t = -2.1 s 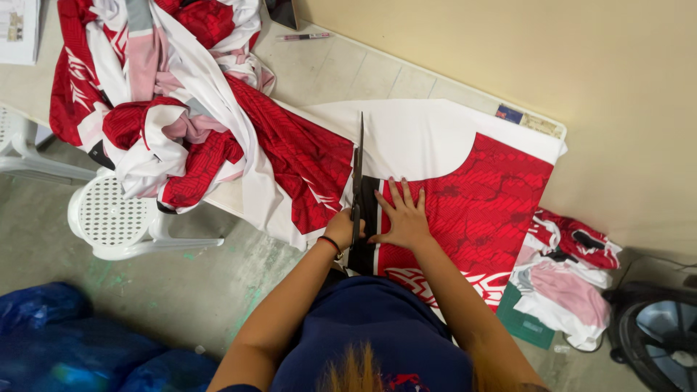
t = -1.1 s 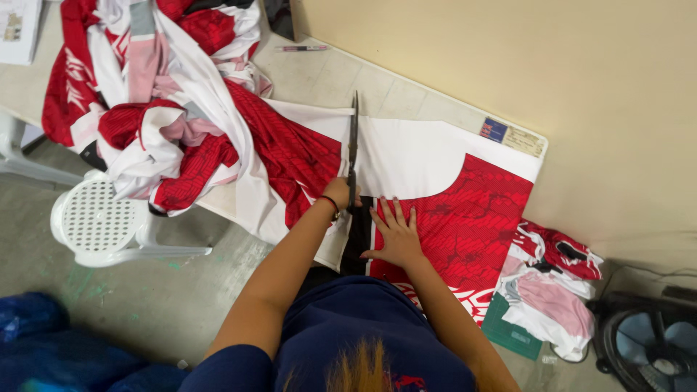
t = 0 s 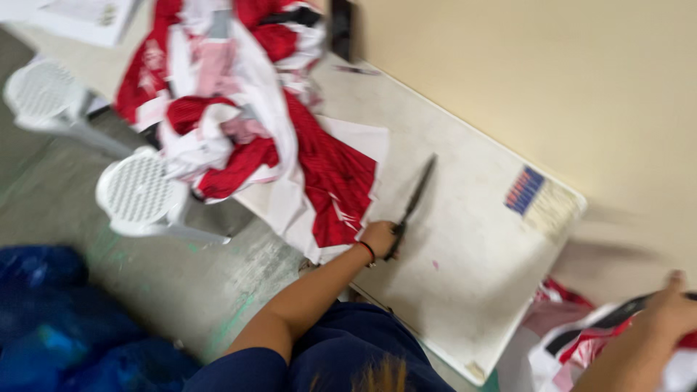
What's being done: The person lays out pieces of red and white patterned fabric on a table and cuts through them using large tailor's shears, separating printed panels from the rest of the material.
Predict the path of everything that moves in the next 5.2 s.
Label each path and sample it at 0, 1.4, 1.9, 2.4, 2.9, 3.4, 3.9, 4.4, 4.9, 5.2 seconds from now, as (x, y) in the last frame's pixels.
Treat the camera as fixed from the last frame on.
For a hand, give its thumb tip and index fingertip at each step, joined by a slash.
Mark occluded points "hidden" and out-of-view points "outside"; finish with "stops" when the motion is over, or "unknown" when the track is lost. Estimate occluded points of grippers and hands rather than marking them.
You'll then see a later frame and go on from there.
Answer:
large black tailor's shears: (411, 209) (313, 173) (317, 139) (303, 134) (309, 148) (312, 152) (311, 154) (314, 159) (338, 157) (298, 145)
red and white printed fabric panel: (604, 343) hidden hidden hidden hidden hidden hidden hidden hidden (564, 372)
long red and white printed fabric sheet: (240, 120) (236, 95) (272, 112) (259, 122) (249, 121) (249, 121) (239, 107) (231, 94) (214, 73) (199, 70)
small purple device with screen: hidden hidden hidden outside (258, 8) outside stops
left hand: (399, 234)/(397, 241) (114, 34)/(120, 28) (194, 1)/outside (195, 30)/(213, 35) (257, 14)/outside (243, 2)/outside (245, 14)/outside (226, 41)/(243, 17) (204, 161)/(234, 141) (270, 178)/(288, 151)
right hand: (631, 253)/(674, 255) (334, 149)/(349, 160) (322, 135)/(342, 138) (319, 126)/(337, 128) (324, 140)/(340, 141) (325, 147)/(341, 146) (324, 148)/(340, 147) (328, 150)/(344, 150) (348, 147)/(367, 149) (305, 148)/(320, 145)

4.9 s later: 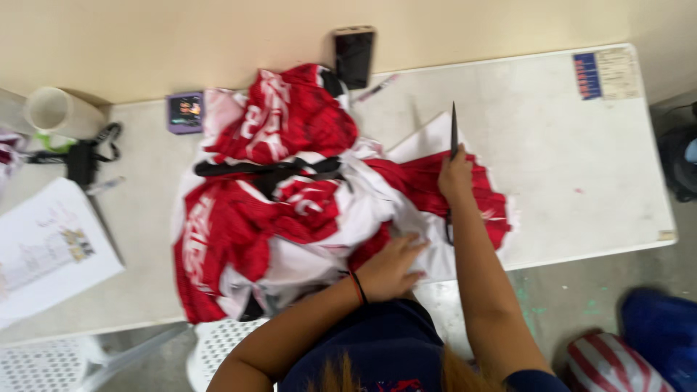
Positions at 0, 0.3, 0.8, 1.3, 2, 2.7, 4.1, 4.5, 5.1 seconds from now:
large black tailor's shears: (453, 174) (446, 194) (439, 255) (470, 237) (519, 209) stops
long red and white printed fabric sheet: (305, 196) (295, 205) (324, 204) (356, 199) (518, 153) (544, 137) (603, 109) (644, 140) (479, 163)
left hand: (422, 276)/(428, 238) (449, 239)/(428, 205) (430, 283)/(412, 259) (476, 247)/(475, 226) (556, 169)/(559, 152) (526, 152)/(523, 154) outside unknown
right hand: (445, 160)/(459, 148) (436, 191)/(434, 177) (445, 226)/(442, 198) (649, 60)/(653, 39) outside outside outside outside (654, 238)/(648, 228)

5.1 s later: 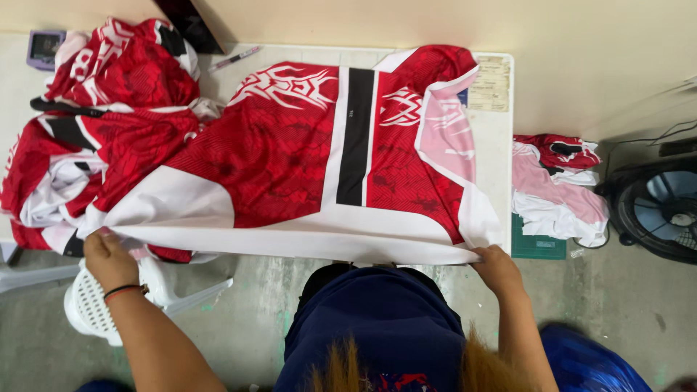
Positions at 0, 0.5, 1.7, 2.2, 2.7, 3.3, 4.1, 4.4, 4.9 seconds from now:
long red and white printed fabric sheet: (283, 158) (282, 160) (269, 185) (285, 125) (288, 144) (275, 152) (280, 142) (247, 112) (245, 99)
left hand: (104, 233)/(110, 236) (237, 218)/(230, 206) (362, 254)/(360, 242) (173, 100)/(175, 102) (85, 158)/(76, 139) (209, 227)/(209, 212) (138, 190)/(117, 174) (88, 182)/(50, 174) (84, 192)/(21, 193)
right hand: (471, 263)/(473, 252) (476, 200)/(491, 193) (390, 258)/(387, 216) unknown

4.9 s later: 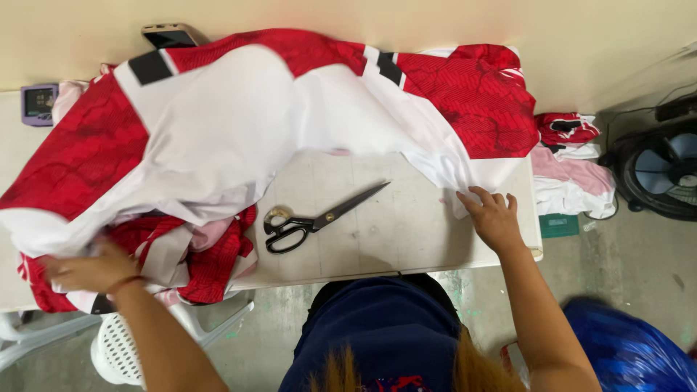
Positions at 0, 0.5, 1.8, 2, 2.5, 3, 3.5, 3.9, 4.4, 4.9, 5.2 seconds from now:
large black tailor's shears: (319, 221) (307, 225) (343, 249) (341, 274) (359, 299) (366, 286) (367, 269) (376, 256) (383, 249) (375, 216) (364, 211)
long red and white printed fabric sheet: (261, 125) (239, 131) (277, 150) (272, 155) (292, 152) (291, 152) (291, 152) (291, 152) (294, 148) (287, 149) (286, 149)
left hand: (113, 244)/(53, 256) (285, 235)/(286, 213) (337, 239)/(325, 234) (333, 303)/(323, 289) (358, 338)/(345, 316) (369, 319)/(360, 303) (364, 302)/(357, 287) (373, 287)/(366, 273) (384, 287)/(374, 275) (372, 251)/(363, 234) (366, 239)/(361, 225)
right hand: (473, 210)/(462, 191) (399, 136)/(397, 123) (413, 186)/(413, 161) (430, 187)/(431, 151) (373, 217)/(374, 180) (372, 233)/(379, 179) (376, 238)/(382, 181) (382, 245)/(386, 186) (385, 246)/(387, 189) (391, 218)/(399, 172) (391, 219)/(399, 173)

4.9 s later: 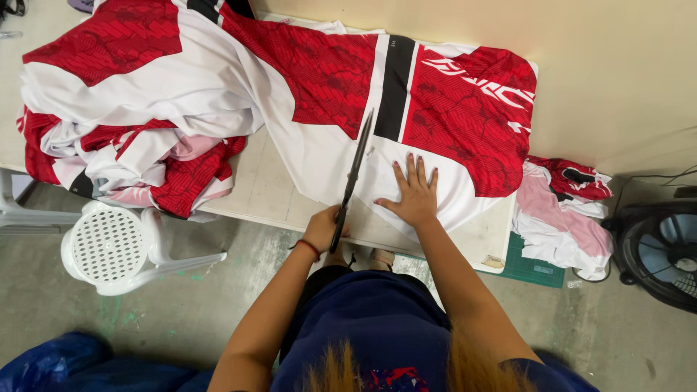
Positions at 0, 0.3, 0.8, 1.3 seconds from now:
large black tailor's shears: (352, 181) (346, 177) (348, 183) (343, 230)
left hand: (347, 225)/(344, 209) (345, 214)/(346, 202) (345, 226)/(344, 213) (340, 271)/(344, 255)
right hand: (375, 203)/(396, 162) (375, 203)/(396, 163) (374, 209)/(390, 167) (376, 215)/(384, 174)

